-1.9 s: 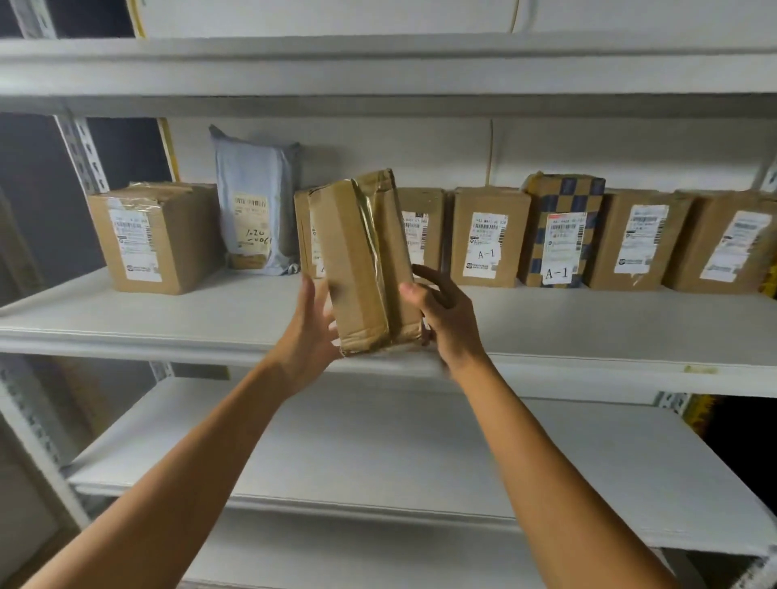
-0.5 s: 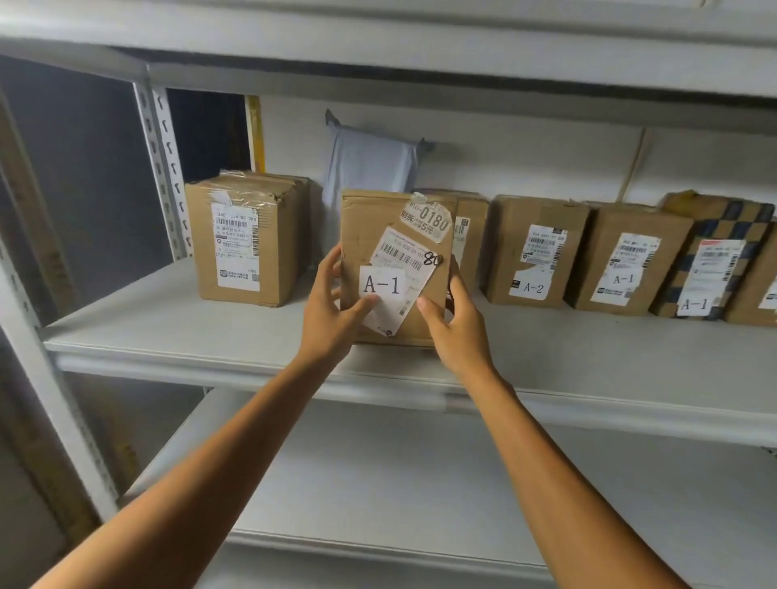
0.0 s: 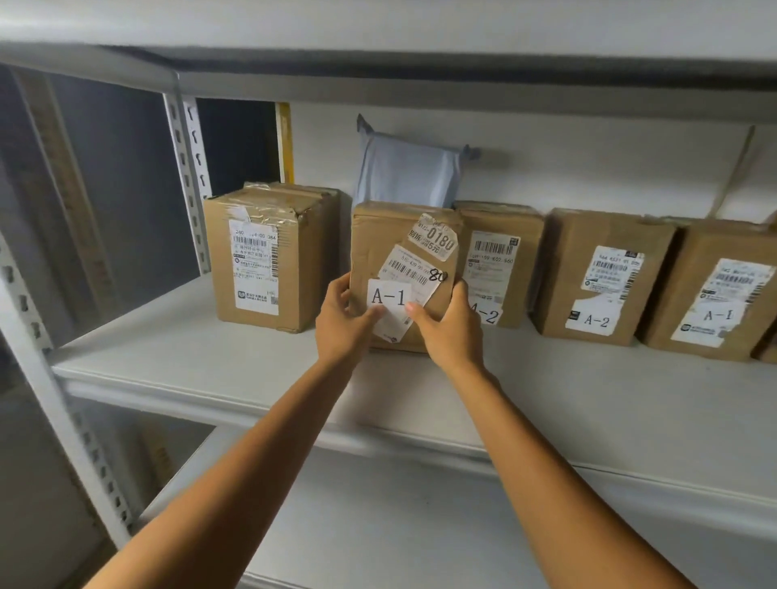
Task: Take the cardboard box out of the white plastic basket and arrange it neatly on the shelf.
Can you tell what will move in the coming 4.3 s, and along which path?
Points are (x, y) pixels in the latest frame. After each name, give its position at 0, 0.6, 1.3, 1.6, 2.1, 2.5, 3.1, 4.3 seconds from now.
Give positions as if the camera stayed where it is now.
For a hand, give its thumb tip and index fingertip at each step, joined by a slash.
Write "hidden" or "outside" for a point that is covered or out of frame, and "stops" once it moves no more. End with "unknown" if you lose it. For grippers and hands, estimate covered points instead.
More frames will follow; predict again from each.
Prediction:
left hand: (381, 308)/(359, 276) (377, 295)/(357, 275) (363, 305)/(360, 284) (355, 310)/(353, 289) (478, 364)/(484, 318) outside unknown
right hand: (410, 303)/(441, 284) (408, 296)/(433, 286) (418, 309)/(431, 291) (414, 322)/(428, 302) (528, 372)/(549, 343) outside unknown

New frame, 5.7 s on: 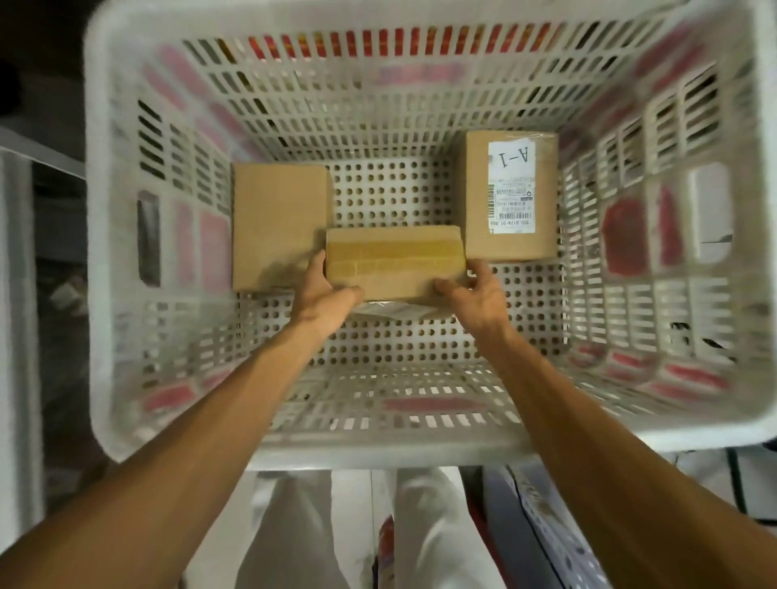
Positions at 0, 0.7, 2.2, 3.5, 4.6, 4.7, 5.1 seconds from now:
yellow-taped cardboard box with slanted label: (396, 267) (346, 205) hidden hidden hidden hidden hidden
left hand: (363, 296)/(338, 253) (180, 239)/(146, 145) unknown
right hand: (439, 282)/(454, 264) (429, 225)/(452, 193) unknown

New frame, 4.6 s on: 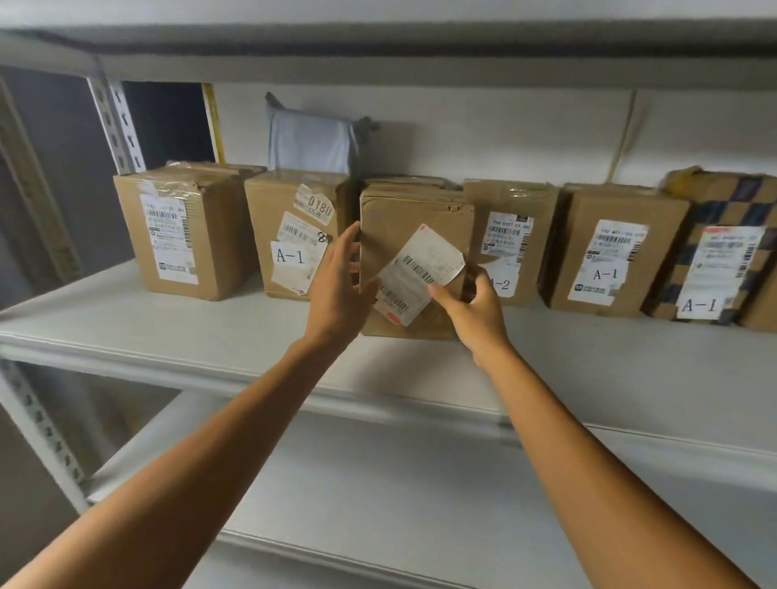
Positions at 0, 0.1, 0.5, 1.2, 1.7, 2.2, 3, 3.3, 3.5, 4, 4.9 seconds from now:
yellow-taped cardboard box with slanted label: (414, 261) (410, 259) (401, 249) stops
left hand: (377, 280)/(357, 224) (377, 275)/(355, 222) (365, 270)/(374, 212) (367, 306)/(376, 273) (656, 449)/(664, 383) unknown
right hand: (427, 286)/(449, 272) (425, 282)/(446, 270) (414, 270)/(440, 266) (429, 292)/(447, 282) (705, 479)/(769, 437) unknown

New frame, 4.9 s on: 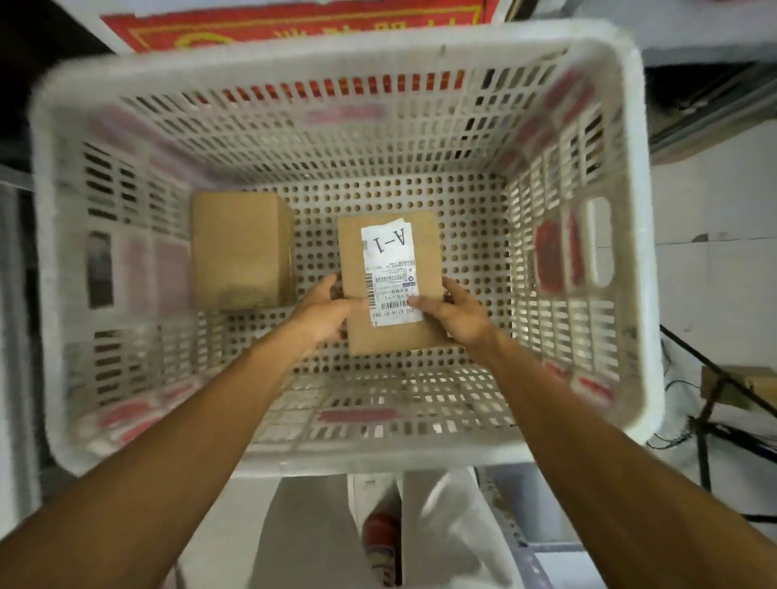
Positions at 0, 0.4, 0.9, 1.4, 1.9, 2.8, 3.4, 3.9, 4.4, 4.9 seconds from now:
cardboard box with straight A-1 label: (392, 282) (236, 222) hidden hidden hidden hidden hidden hidden hidden hidden
left hand: (371, 301)/(358, 279) (127, 325)/(88, 222) unknown
right hand: (406, 297)/(418, 280) (228, 302)/(263, 207) unknown

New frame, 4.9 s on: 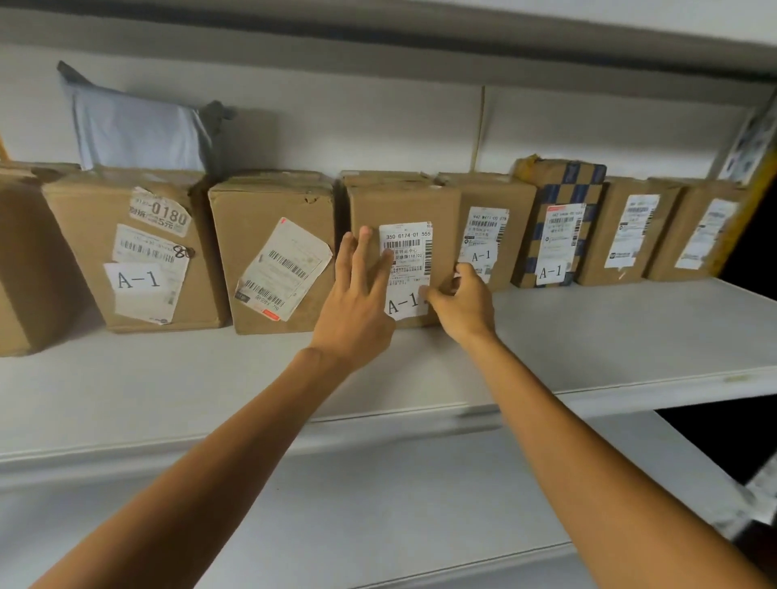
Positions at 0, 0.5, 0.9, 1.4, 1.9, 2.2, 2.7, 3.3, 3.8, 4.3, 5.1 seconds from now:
cardboard box with straight A-1 label: (403, 249) (387, 249) (387, 249) hidden hidden hidden hidden hidden hidden hidden hidden
left hand: (375, 315)/(378, 256) (486, 374)/(485, 318) outside outside outside outside outside outside outside outside outside
right hand: (417, 286)/(438, 276) (587, 360)/(602, 327) outside outside outside outside outside outside outside unknown

